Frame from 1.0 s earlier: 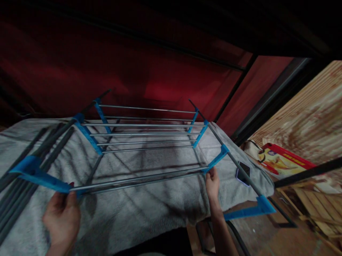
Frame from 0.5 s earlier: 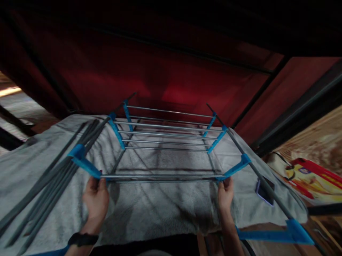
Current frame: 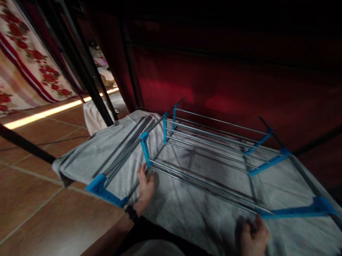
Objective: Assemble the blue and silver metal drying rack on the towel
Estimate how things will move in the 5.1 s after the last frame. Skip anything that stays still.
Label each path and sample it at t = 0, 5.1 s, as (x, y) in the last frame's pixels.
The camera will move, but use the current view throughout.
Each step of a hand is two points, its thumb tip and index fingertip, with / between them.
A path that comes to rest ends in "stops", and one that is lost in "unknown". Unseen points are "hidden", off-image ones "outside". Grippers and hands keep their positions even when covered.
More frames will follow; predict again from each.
blue and silver drying rack: (206, 160) (209, 151)

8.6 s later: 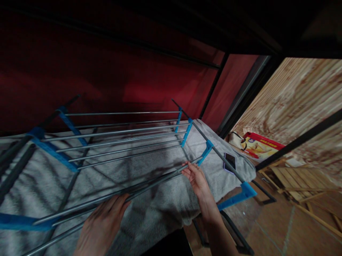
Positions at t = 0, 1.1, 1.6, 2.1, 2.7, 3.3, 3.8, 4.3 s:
silver metal rod: (142, 191) (137, 192) (141, 187) (138, 185) (138, 187) (136, 190) (141, 183) (137, 184)
left hand: (126, 206)/(130, 198) (129, 197)/(132, 196) (129, 195)/(132, 194) (117, 198)/(121, 188) (21, 224)/(35, 218) (34, 216)/(37, 215) (36, 217)/(38, 214) unknown

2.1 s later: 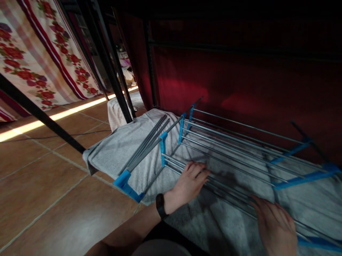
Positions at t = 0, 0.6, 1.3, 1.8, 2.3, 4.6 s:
left hand: (205, 179)/(209, 175) (169, 154)/(170, 155) (172, 154)/(171, 154) (169, 154)/(170, 154) unknown
right hand: (254, 212)/(252, 198) (253, 208)/(251, 197) (204, 188)/(197, 175) (182, 166)/(179, 160) (182, 168)/(178, 159) (170, 155)/(166, 152)

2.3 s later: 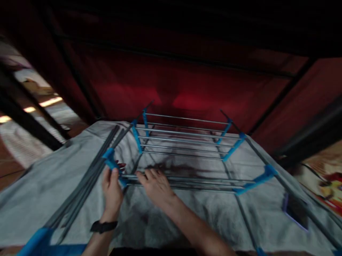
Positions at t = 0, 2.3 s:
right hand: (143, 183)/(137, 175) (126, 175)/(122, 172)

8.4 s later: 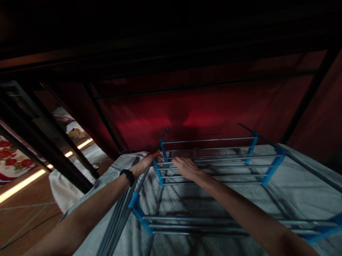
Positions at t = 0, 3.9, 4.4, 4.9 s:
left hand: (163, 150)/(164, 159) (165, 149)/(163, 156) (165, 148)/(162, 155) (165, 149)/(160, 148)

